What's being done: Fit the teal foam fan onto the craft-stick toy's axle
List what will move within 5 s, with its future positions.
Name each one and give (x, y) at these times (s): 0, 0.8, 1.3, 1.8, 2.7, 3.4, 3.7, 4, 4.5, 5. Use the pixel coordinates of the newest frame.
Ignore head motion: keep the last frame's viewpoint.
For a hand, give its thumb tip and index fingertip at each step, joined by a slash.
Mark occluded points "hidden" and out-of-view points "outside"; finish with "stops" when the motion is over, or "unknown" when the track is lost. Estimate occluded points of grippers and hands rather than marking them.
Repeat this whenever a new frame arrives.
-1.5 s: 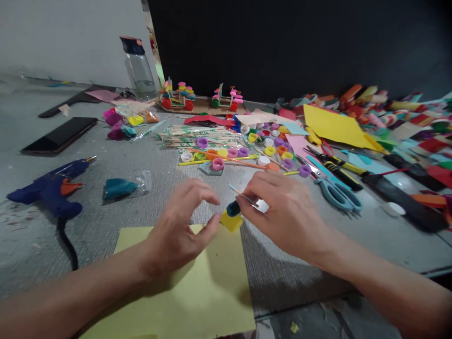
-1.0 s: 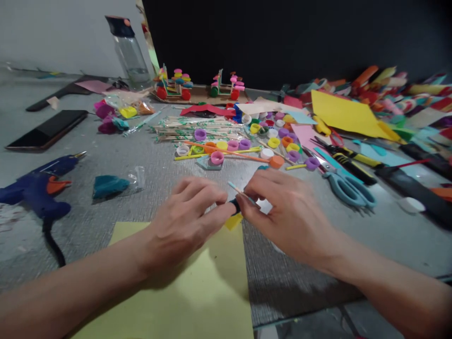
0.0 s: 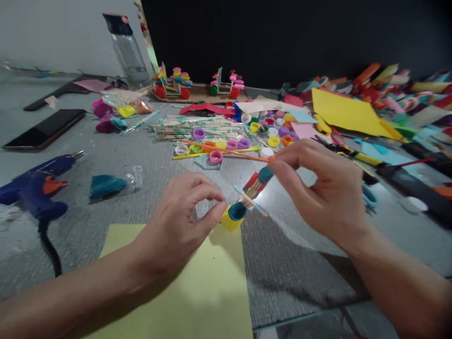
left hand: (223, 201)/(225, 207) (235, 204)/(233, 211) (235, 201)/(233, 209) (237, 203)/(238, 211) (237, 206)/(236, 212) (242, 219)/(242, 210) (238, 212)/(244, 204) (240, 221)/(242, 206) (237, 223)/(248, 210) (241, 210)/(252, 219)
right hand: (274, 164)/(273, 178) (271, 163)/(273, 176) (272, 165)/(272, 178) (271, 168)/(268, 182) (251, 200)/(255, 208) (269, 177)/(266, 187) (265, 181)/(261, 188) (252, 200)/(256, 202) (253, 195)/(254, 203) (261, 210)/(259, 201)

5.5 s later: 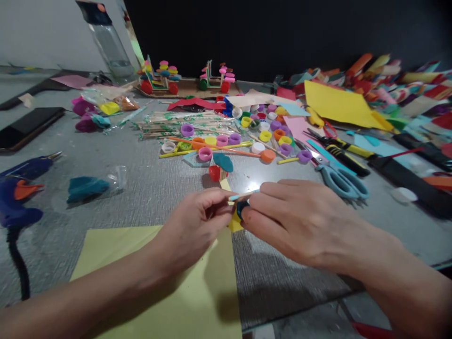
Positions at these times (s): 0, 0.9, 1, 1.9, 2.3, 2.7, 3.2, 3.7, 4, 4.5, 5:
craft-stick toy with yellow and red caps and teal pieces: (229, 190) (229, 190) (228, 191) (208, 189) (206, 187) (200, 177) (196, 185) (188, 182) (174, 197) (169, 196) (167, 197)
left hand: (235, 213)/(240, 220) (231, 211)/(229, 224) (229, 210)/(229, 223) (204, 209)/(200, 222) (202, 206)/(208, 213) (195, 196)/(209, 198) (181, 207)/(188, 193) (192, 201)/(188, 186) (162, 192)/(161, 173) (148, 198)/(154, 192) (148, 196)/(154, 194)
right hand: (248, 216)/(257, 227) (248, 230)/(261, 229) (258, 220)/(272, 222) (230, 211)/(235, 221) (239, 191)/(245, 201) (217, 186)/(212, 183) (209, 197)/(207, 198) (181, 212)/(188, 200) (205, 186)/(200, 192) (178, 190)/(169, 179) (165, 187)/(144, 183)

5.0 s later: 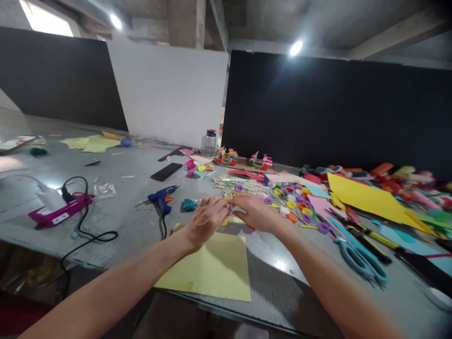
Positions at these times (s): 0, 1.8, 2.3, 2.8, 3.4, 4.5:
right hand: (235, 212)/(226, 207) (230, 204)/(229, 206) (227, 209)/(223, 212) (226, 211)/(225, 214) (235, 197)/(230, 200) unknown

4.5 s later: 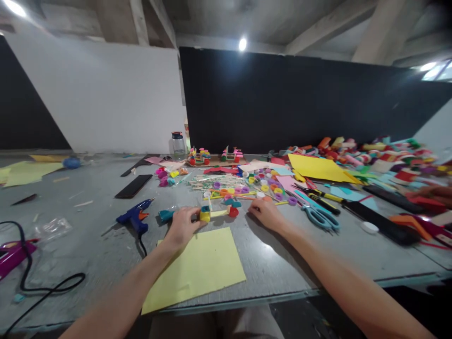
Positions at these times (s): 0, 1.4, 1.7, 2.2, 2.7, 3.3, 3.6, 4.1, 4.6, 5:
craft-stick toy with yellow and red caps and teal pieces: (219, 212) (220, 211) (220, 211) (220, 210) (220, 210) (219, 211) (219, 210) (211, 202) (211, 185) (219, 162)
left hand: (205, 218)/(203, 213) (205, 216)/(202, 210) (205, 215)/(202, 210) (205, 215)/(202, 210) (205, 215)/(202, 210) (205, 214)/(203, 208) (205, 214)/(202, 209) (196, 208)/(192, 202) (198, 183)/(195, 180) (213, 160)/(210, 158)

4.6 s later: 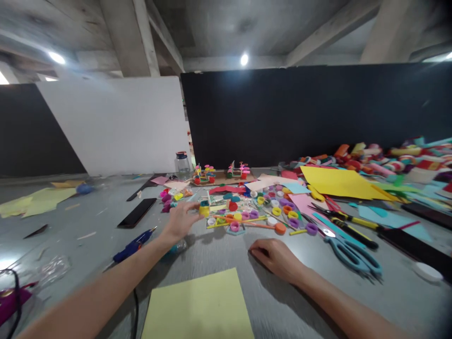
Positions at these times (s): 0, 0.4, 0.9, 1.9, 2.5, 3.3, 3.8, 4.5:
craft-stick toy with yellow and red caps and teal pieces: (218, 207) (226, 180) (234, 180) stops
pale yellow paper sheet: (198, 313) (198, 313) (198, 313) (198, 313) (204, 287) (232, 269) (229, 267) (230, 262)
left hand: (202, 210)/(199, 205) (219, 180)/(216, 177) (228, 178)/(226, 176) (228, 176)/(227, 171) (226, 205)/(222, 203) (235, 277)/(237, 246) (229, 277)/(235, 252) (231, 277)/(235, 252)

